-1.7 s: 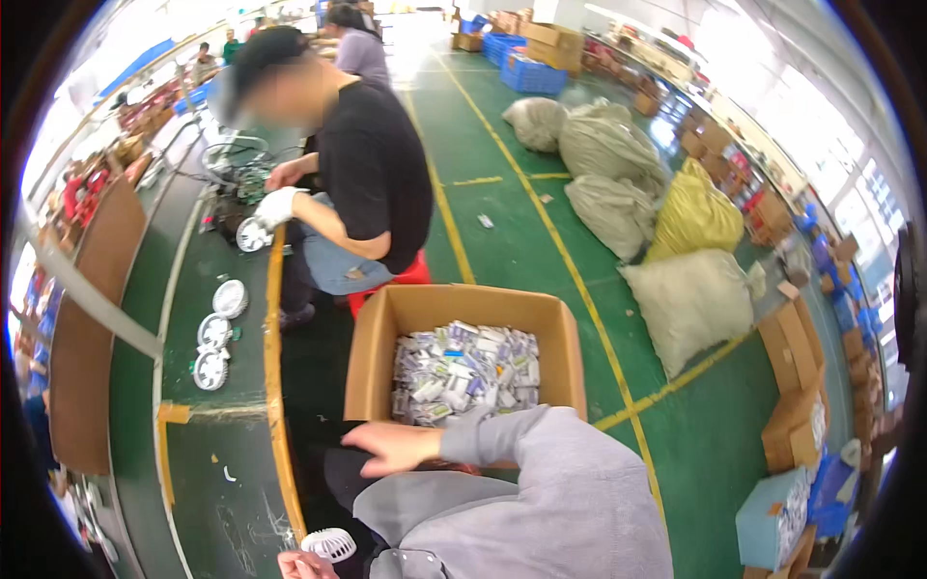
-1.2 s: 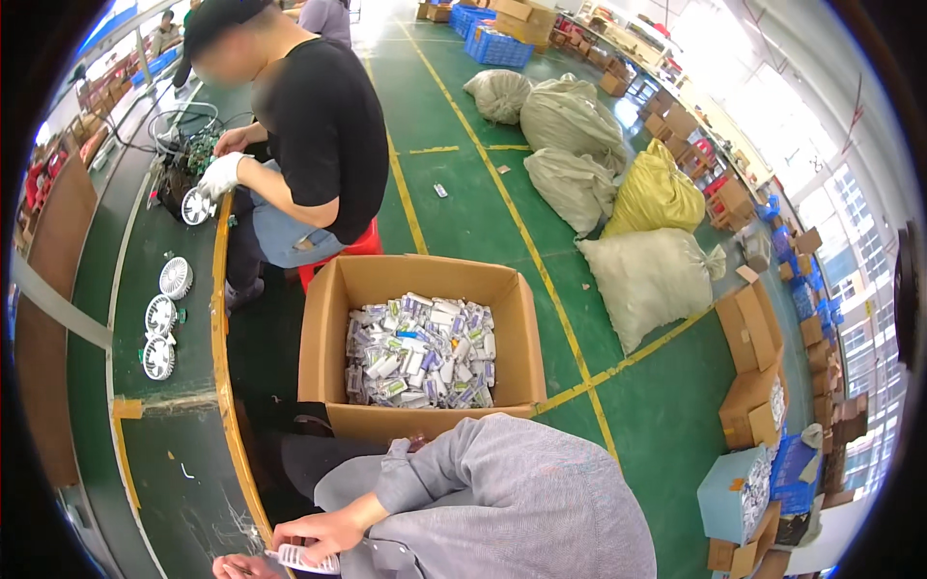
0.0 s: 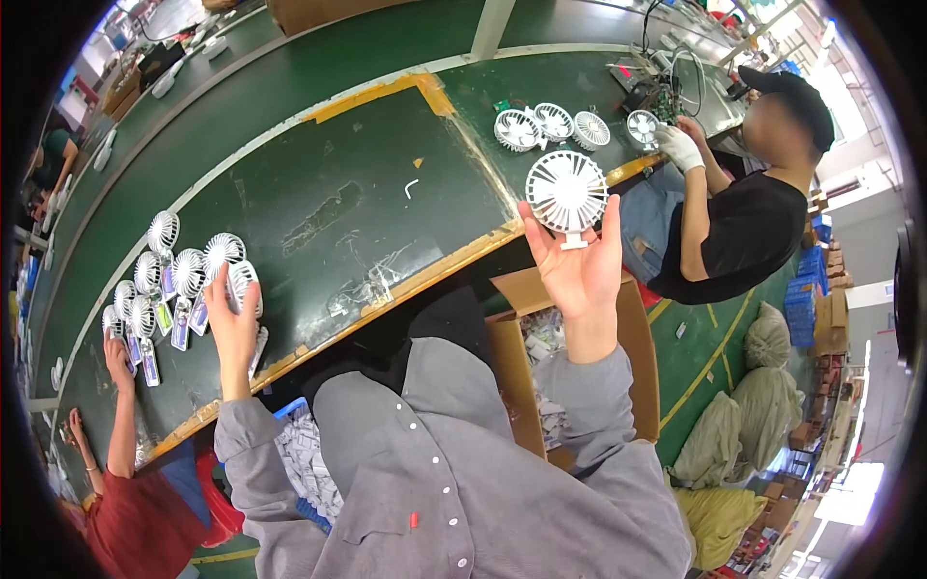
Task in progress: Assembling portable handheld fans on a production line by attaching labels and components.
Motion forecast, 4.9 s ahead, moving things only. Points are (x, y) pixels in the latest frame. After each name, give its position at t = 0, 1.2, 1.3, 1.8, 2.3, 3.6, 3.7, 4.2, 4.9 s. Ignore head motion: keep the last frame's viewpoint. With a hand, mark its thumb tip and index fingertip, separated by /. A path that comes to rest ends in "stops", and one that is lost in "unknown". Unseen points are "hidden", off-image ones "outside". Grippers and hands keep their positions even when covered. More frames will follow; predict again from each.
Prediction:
white round fan head: (565, 191) (465, 135) stops
white handheld fan: (245, 294) (373, 313) (365, 315) (308, 361) (458, 407) (400, 381) (433, 360) (495, 241) (452, 160)
white handheld fan: (220, 259) (220, 259) (220, 259) (220, 259) (220, 259) (220, 259) (220, 259) (222, 262) (252, 258)
left hand: (251, 287)/(225, 264) (394, 370)/(319, 279) (381, 364)/(310, 280) (311, 370)/(271, 345) (411, 394)/(408, 376) (389, 358)/(390, 351) (404, 356)/(402, 347) (241, 274)/(205, 255) (256, 275)/(236, 238)
right hand: (616, 201)/(563, 179) (410, 368)/(384, 348) (412, 370)/(394, 358) (420, 377)/(421, 384) (411, 361)/(405, 363) (461, 362)/(474, 303) (420, 375)/(418, 322) (534, 237)/(496, 221) (447, 178)/(453, 163)

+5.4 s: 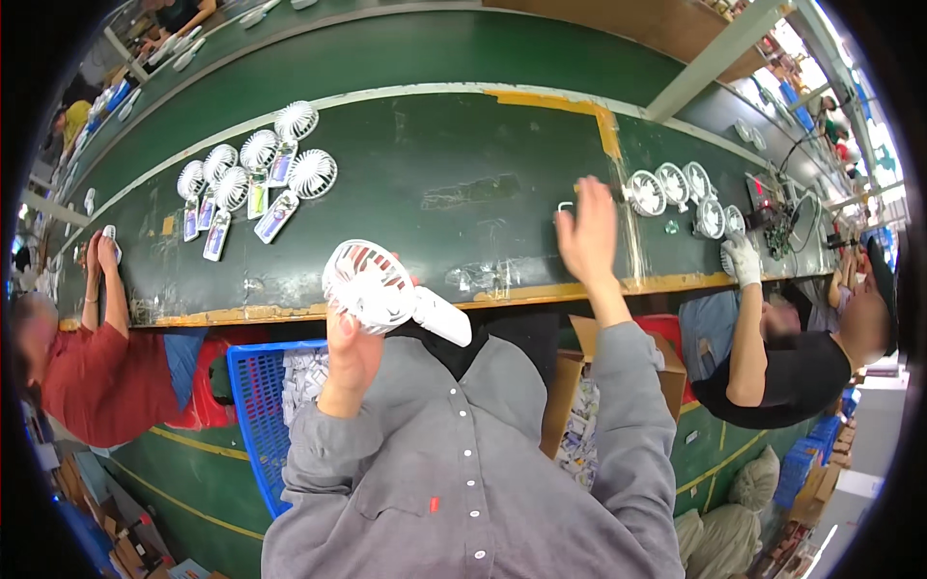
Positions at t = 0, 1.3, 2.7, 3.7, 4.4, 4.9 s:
white handheld fan: (381, 289) (311, 330) (575, 367) (601, 491) (541, 356) (622, 287)
left hand: (352, 316)/(371, 250) (330, 364)/(332, 305) (536, 360)/(554, 346) (532, 447)/(543, 444) (447, 308)/(451, 292) (340, 205)/(313, 171)
right hand: (569, 213)/(590, 182) (483, 205)/(474, 205) (579, 356)/(555, 371) (582, 480)/(583, 487) (528, 367)/(508, 332) (624, 296)/(606, 284)

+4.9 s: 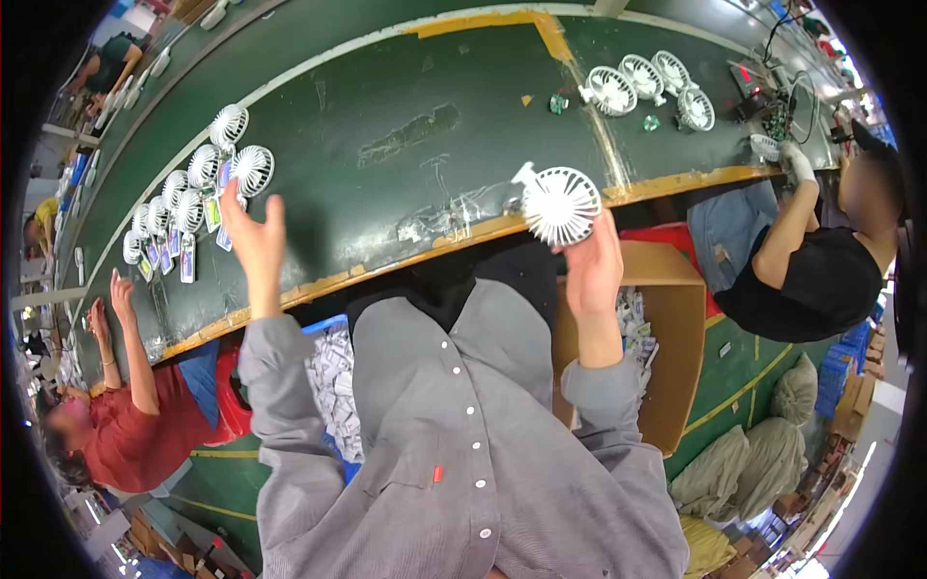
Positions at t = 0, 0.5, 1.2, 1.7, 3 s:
white handheld fan: (561, 204) (622, 115) (611, 115) (611, 115) hidden
white handheld fan: (249, 175) (355, 190) (440, 264) (425, 284) (490, 383)
left hand: (281, 197)/(246, 176) (386, 205)/(357, 158) (388, 280)/(418, 231) (370, 293)/(395, 267) (436, 356)/(433, 349)
right hand: (598, 213)/(574, 203) (616, 133)/(623, 134) (488, 313)/(496, 277) (496, 310)/(492, 291) (450, 359)/(453, 360)

